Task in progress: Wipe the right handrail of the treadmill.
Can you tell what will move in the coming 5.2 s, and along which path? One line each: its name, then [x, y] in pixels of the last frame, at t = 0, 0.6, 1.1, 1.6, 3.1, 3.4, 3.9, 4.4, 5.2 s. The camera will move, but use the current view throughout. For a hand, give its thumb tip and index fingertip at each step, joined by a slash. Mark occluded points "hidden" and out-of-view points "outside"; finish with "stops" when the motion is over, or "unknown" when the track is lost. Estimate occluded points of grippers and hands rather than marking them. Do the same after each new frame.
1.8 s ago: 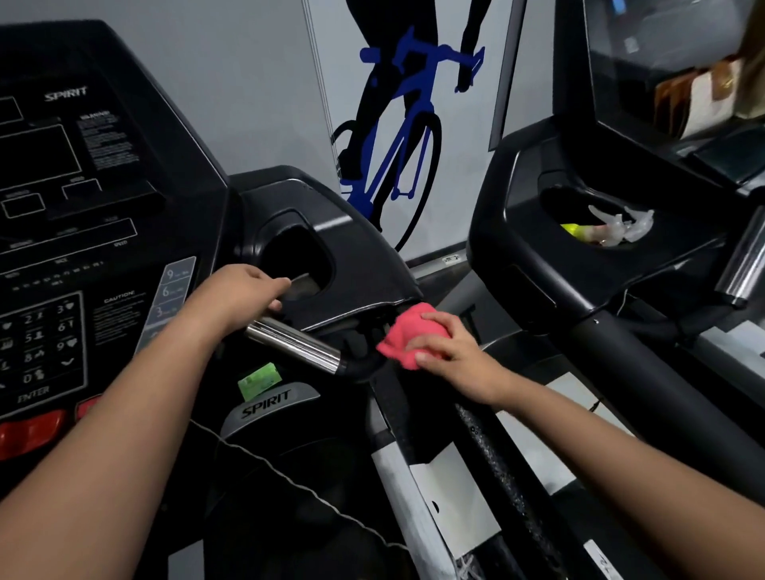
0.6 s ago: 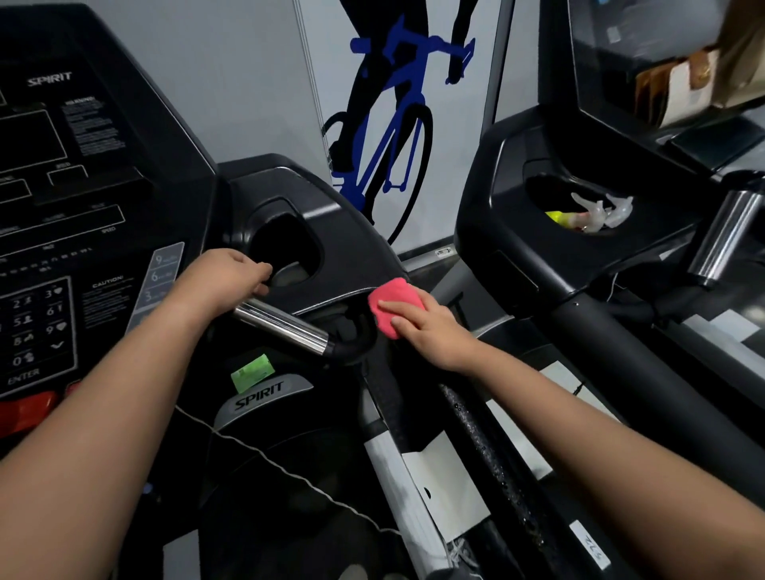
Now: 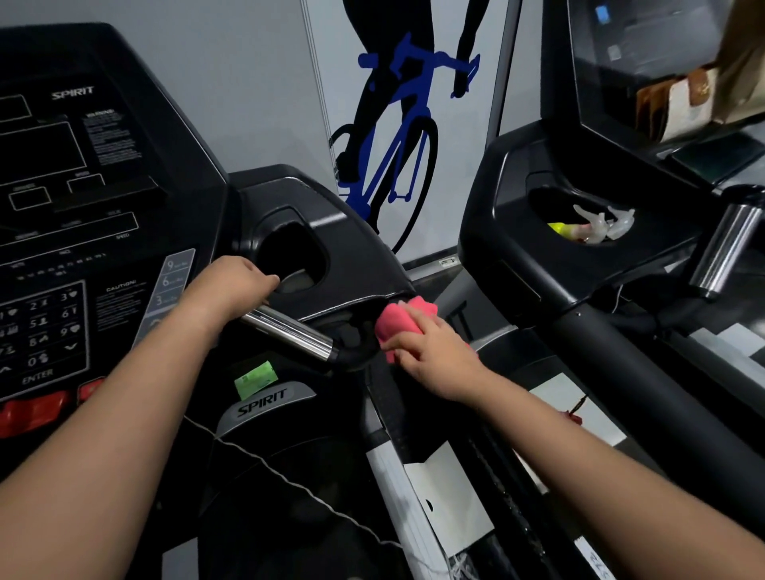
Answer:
pink cleaning cloth: [402, 322] [449, 351] [449, 350] [419, 328] [420, 314] [418, 299] [395, 314] [408, 350] [400, 337]
left hand: [276, 276]/[267, 295] [262, 275]/[259, 291] [263, 272]/[258, 289] [266, 264]/[259, 283] [262, 267]/[255, 292] [260, 268]/[254, 293] [260, 268]/[255, 291] [262, 270]/[259, 292] [256, 278]/[240, 297]
right hand: [393, 352]/[379, 346] [442, 347]/[437, 369] [437, 341]/[428, 366] [405, 364]/[392, 342] [415, 331]/[410, 312] [410, 302]/[421, 288] [389, 315]/[398, 286] [408, 369]/[418, 320] [403, 361]/[399, 306]

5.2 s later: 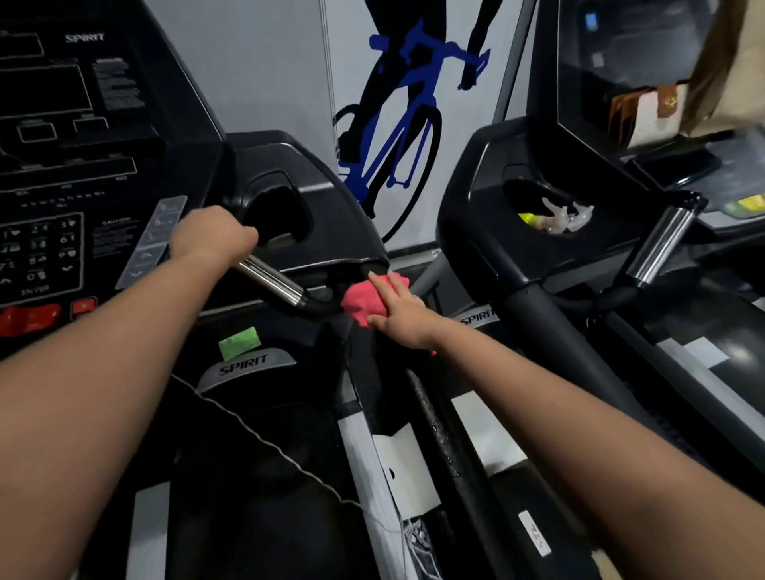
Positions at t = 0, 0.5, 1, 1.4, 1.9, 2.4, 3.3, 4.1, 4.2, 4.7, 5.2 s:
pink cleaning cloth: [368, 299] [364, 275] [384, 300] [360, 273] [396, 308] [365, 281] [366, 284] [393, 284] [400, 296] [365, 277] [367, 283]
left hand: [241, 228]/[225, 244] [232, 234]/[223, 249] [233, 231]/[228, 253] [224, 216]/[239, 244] [221, 214]/[234, 234] [212, 210]/[238, 229] [218, 217]/[227, 238] [196, 214]/[234, 228] [198, 216]/[222, 221] [355, 308]/[342, 289] [322, 300]/[323, 301]
right hand: [368, 319]/[371, 271] [350, 288]/[385, 250] [360, 313]/[380, 273] [352, 278]/[385, 251] [377, 326]/[376, 282] [355, 297]/[378, 256] [358, 304]/[386, 261] [384, 286]/[380, 303] [388, 302]/[392, 326] [350, 279]/[387, 258] [359, 284]/[396, 266]

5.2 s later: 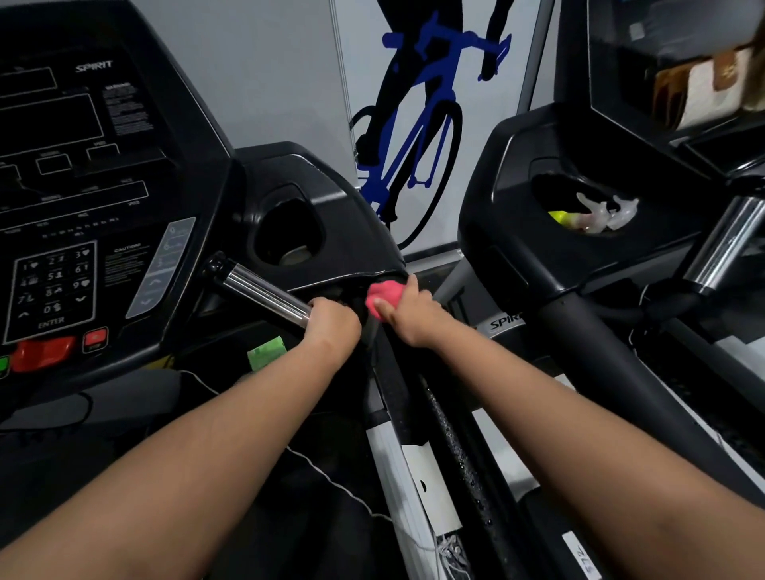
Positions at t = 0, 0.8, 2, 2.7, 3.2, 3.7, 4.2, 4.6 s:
pink cleaning cloth: [384, 297] [380, 287] [406, 319] [399, 287] [404, 329] [398, 333] [376, 287] [445, 350]
right hand: [374, 299]/[414, 277] [377, 301]/[402, 272] [379, 339]/[385, 294] [395, 294]/[397, 294] [381, 356]/[410, 288] [387, 364]/[422, 302] [363, 308]/[396, 265] [432, 337]/[399, 378]

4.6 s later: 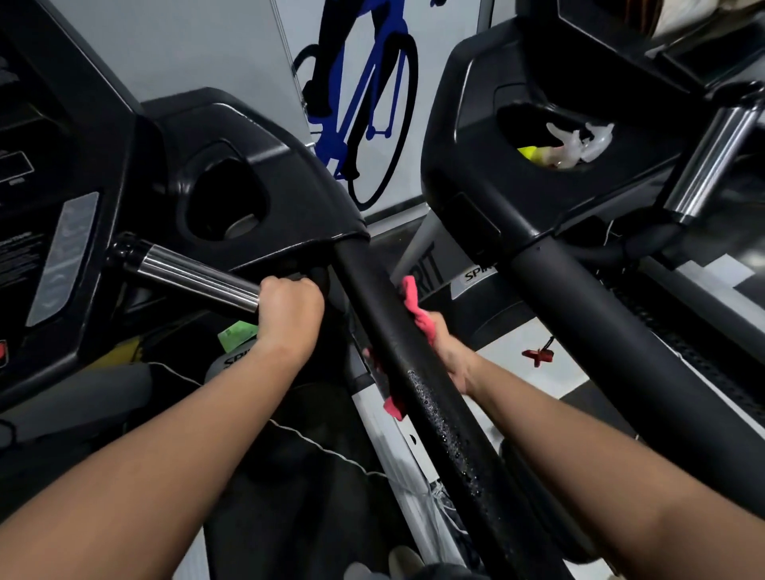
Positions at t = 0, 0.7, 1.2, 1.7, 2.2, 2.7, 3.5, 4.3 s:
pink cleaning cloth: [418, 313] [400, 289] [388, 291] [344, 290] [393, 331] [387, 347] [389, 350] [406, 336]
left hand: [289, 300]/[296, 296] [294, 297]/[302, 289] [300, 289]/[302, 286] [299, 291]/[303, 286] [300, 297]/[306, 297] [299, 297]/[301, 299] [294, 302]/[300, 303] [294, 304]/[299, 306]
right hand: [403, 301]/[372, 349] [387, 294]/[382, 316] [337, 303]/[330, 261] [347, 319]/[360, 238] [375, 365]/[361, 290] [378, 387]/[365, 308] [378, 387]/[397, 299] [377, 366]/[380, 281]

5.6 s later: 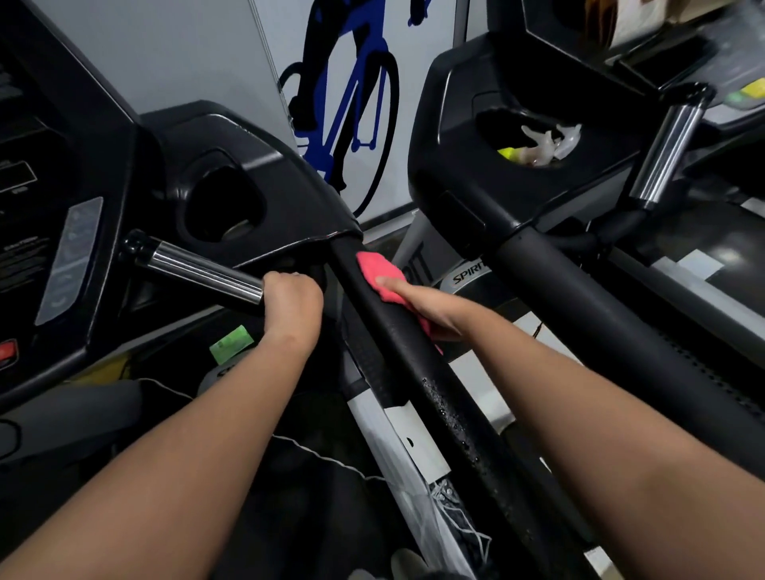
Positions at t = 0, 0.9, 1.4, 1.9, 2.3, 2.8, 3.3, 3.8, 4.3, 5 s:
pink cleaning cloth: [384, 277] [366, 269] [357, 304] [385, 331] [379, 297] [373, 308] [370, 315] [387, 332] [375, 334] [394, 330]
left hand: [294, 291]/[300, 290] [302, 290]/[308, 290] [301, 290]/[306, 290] [295, 297]/[302, 299] [296, 293]/[302, 296] [304, 300]/[300, 298] [310, 313]/[298, 285] [384, 286]/[343, 279] [376, 284]/[351, 296] [391, 273]/[323, 262]
right hand: [367, 284]/[368, 319] [349, 287]/[357, 227] [352, 329]/[380, 265] [375, 366]/[395, 292] [354, 328]/[377, 302] [364, 340]/[412, 269] [362, 347]/[393, 269] [378, 375]/[415, 309] [375, 373]/[372, 292] [380, 354]/[384, 341]

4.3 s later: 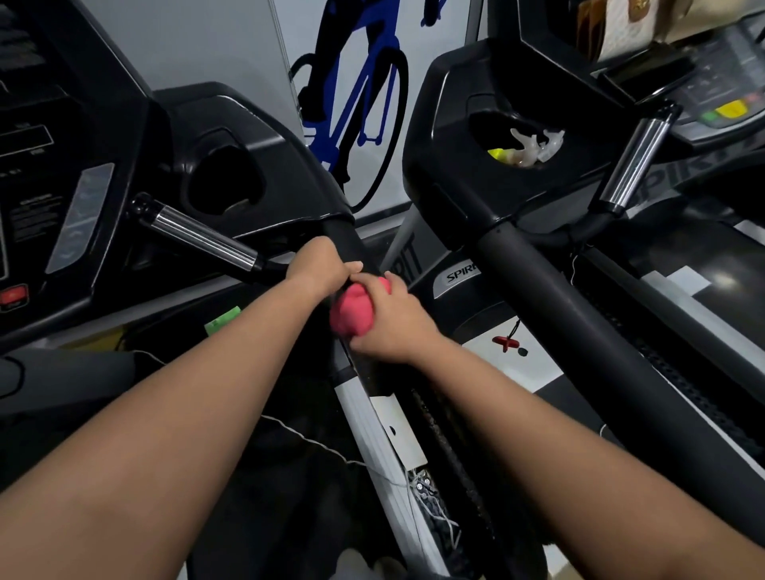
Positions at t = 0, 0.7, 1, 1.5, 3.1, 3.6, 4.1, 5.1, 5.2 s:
pink cleaning cloth: [355, 309] [373, 306] [400, 308] [401, 331] [369, 303] [381, 332] [375, 333] [392, 358] [392, 369]
left hand: [360, 264]/[337, 273] [376, 256]/[314, 242] [375, 257]/[316, 246] [377, 255]/[319, 246] unknown
right hand: [352, 343]/[356, 270] [357, 325]/[364, 317] [390, 302]/[376, 334] [370, 348]/[368, 307] [350, 337]/[381, 283] [370, 374]/[402, 291] [369, 374]/[393, 291] [382, 397]/[406, 311] [389, 413]/[397, 319]

